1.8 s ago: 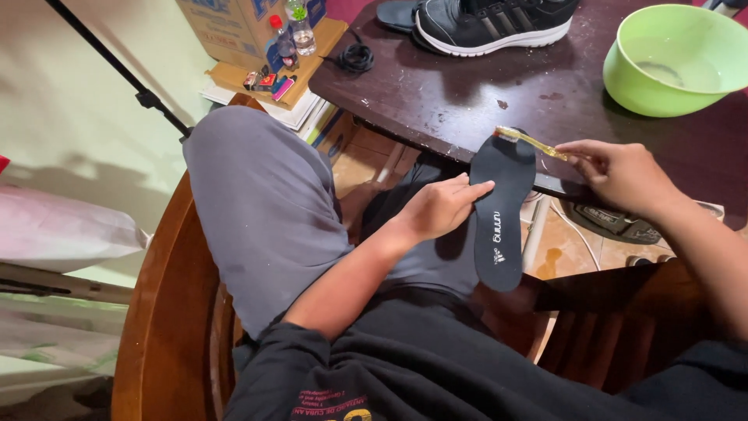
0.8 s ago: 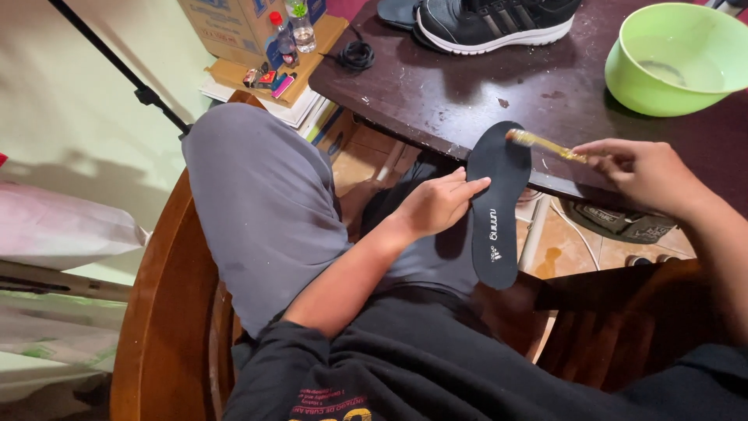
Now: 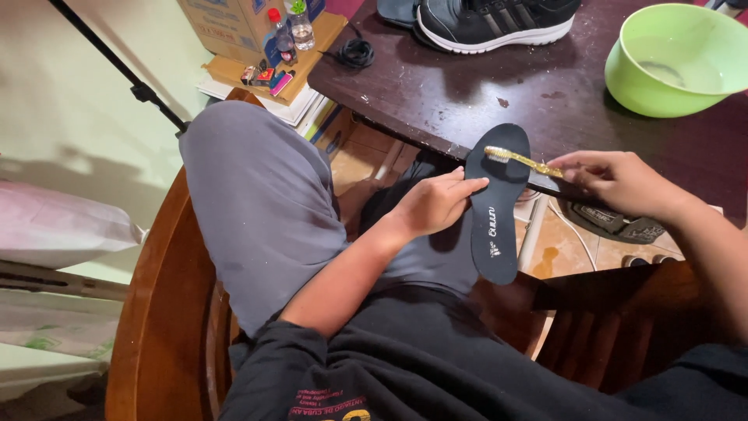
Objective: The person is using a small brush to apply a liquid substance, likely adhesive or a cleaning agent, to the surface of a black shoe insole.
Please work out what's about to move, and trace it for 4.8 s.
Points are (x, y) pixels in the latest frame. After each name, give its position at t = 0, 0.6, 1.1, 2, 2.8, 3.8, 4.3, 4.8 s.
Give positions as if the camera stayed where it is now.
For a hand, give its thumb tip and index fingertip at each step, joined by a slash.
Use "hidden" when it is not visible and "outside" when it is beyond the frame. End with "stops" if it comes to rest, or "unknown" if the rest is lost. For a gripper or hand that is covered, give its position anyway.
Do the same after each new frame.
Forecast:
black insole with white logo: (494, 202) (502, 207) (504, 207) (503, 205) (463, 131) (510, 127) stops
yellow toothbrush: (533, 165) (538, 148) (516, 167) (544, 142) (554, 132) (558, 135) (542, 162) (528, 184)
left hand: (461, 192)/(483, 180) (467, 197)/(488, 181) (468, 201)/(490, 184) (467, 197)/(489, 180) (440, 150)/(450, 153) (435, 169)/(445, 143) (447, 170)/(456, 161) (449, 179)/(457, 171)
right hand: (572, 177)/(549, 170) (581, 178)/(551, 154) (561, 187)/(532, 170) (579, 170)/(561, 146) (593, 162)/(575, 142) (605, 163)/(586, 145) (590, 189)/(560, 170) (568, 201)/(546, 190)

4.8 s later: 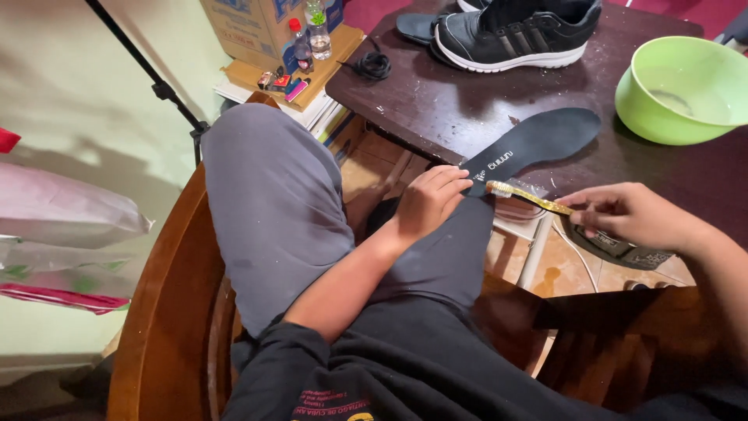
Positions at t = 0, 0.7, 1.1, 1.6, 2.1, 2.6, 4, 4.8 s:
yellow toothbrush: (538, 201) (558, 182) (563, 176) (551, 180) (548, 183) (552, 182) (538, 173) (547, 161)
left hand: (460, 192)/(469, 184) (465, 194)/(475, 187) (469, 196)/(477, 187) (472, 198)/(479, 188) (473, 199)/(479, 189) (473, 200)/(479, 190) (471, 197)/(480, 188) (471, 194)/(477, 189)
right hand: (578, 219)/(556, 207) (584, 210)/(577, 206) (585, 202)/(593, 205) (574, 209)/(578, 203) (573, 210)/(575, 206) (575, 209)/(574, 217) (563, 192)/(565, 193) (574, 179)/(584, 186)

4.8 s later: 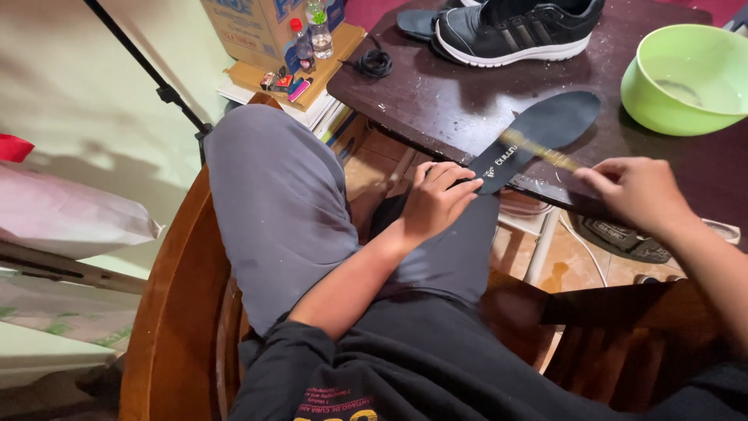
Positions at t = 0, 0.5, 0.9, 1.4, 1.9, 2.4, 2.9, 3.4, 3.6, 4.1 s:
yellow toothbrush: (549, 156) (545, 159) (544, 165) (533, 174) (532, 174) (527, 182) (534, 179) (548, 164) (582, 136) (562, 149)
right hand: (577, 174)/(587, 181) (589, 172)/(584, 184) (572, 191)/(582, 217) (572, 188)/(588, 214) (571, 190)/(588, 215) (570, 193)/(604, 209) (578, 191)/(607, 210) (583, 184)/(597, 206) (597, 167)/(595, 178) (592, 175)/(600, 196)

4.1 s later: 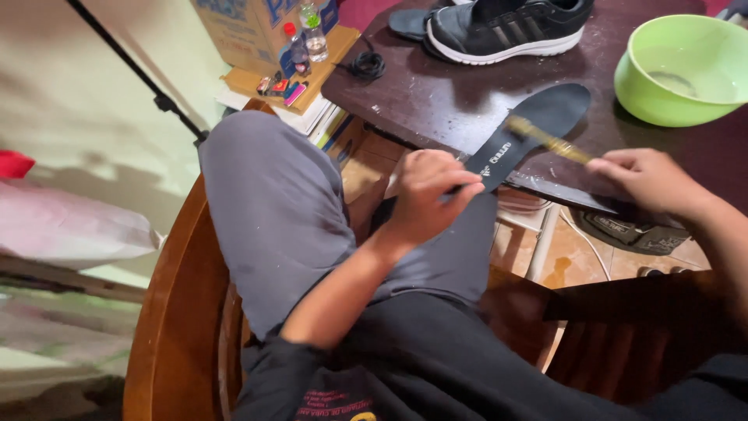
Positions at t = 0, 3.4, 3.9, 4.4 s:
right hand: (587, 170)/(596, 191) (591, 171)/(591, 190) (585, 172)/(609, 196) (587, 162)/(611, 182)

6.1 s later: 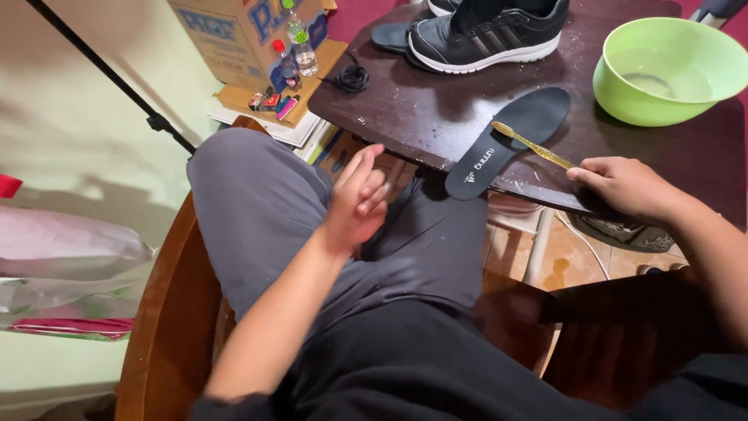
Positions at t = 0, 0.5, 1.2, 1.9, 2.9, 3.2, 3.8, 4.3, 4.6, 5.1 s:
black insole with white logo: (504, 141) (504, 141) (505, 142) (508, 140) (497, 154) stops
yellow toothbrush: (538, 149) (537, 148) (508, 178) (533, 150) (519, 172) (512, 174) (535, 146) (525, 162) (503, 201) (505, 201)
left hand: (365, 155)/(381, 154) (399, 158)/(402, 183) (453, 191)/(453, 196) (464, 186)/(463, 197) (452, 202)/(441, 213) (452, 203)/(440, 215) stops
right hand: (569, 171)/(596, 192) (568, 170)/(587, 193) (546, 188)/(557, 202) (554, 179)/(553, 190) (554, 185)/(577, 202) (556, 179)/(568, 191) (559, 176)/(575, 198) (555, 190)/(585, 209) (549, 201)/(582, 216) (551, 205)/(574, 219)

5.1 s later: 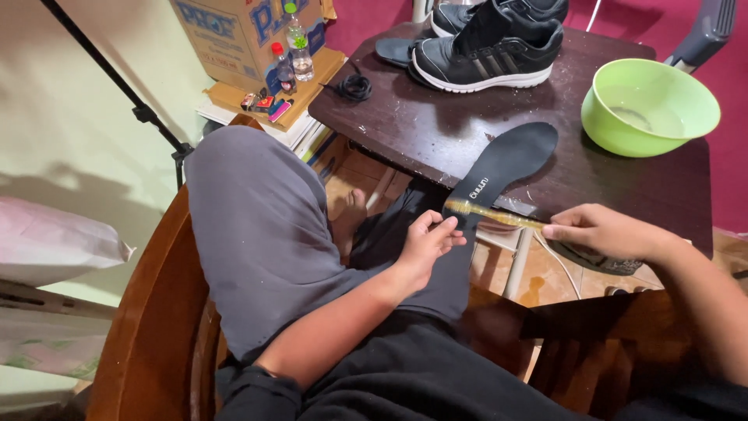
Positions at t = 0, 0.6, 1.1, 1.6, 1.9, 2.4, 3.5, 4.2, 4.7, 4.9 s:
black insole with white logo: (493, 173) (494, 170) (493, 169) (491, 166) (486, 167) (483, 164) (479, 163) (476, 164) (487, 166) (484, 169)
yellow toothbrush: (501, 216) (519, 186) (526, 178) (533, 184) (521, 207) (516, 203) (537, 174) (543, 167) (563, 153) (572, 142)
left hand: (454, 218)/(442, 230) (454, 217)/(442, 228) (454, 218)/(442, 229) (451, 217)/(438, 227) (449, 216)/(437, 228) (446, 214)/(437, 224) (445, 212)/(435, 223) (457, 222)/(453, 230) (470, 196)/(488, 167) (489, 200)/(486, 162)
right hand: (546, 222)/(567, 237) (551, 216)/(554, 224) (545, 212)/(550, 219) (557, 215)/(568, 224) (560, 219)/(575, 241) (558, 218)/(558, 227) (555, 208)/(557, 216) (569, 190)/(598, 214) (590, 183)/(587, 206) (596, 180)/(587, 192)

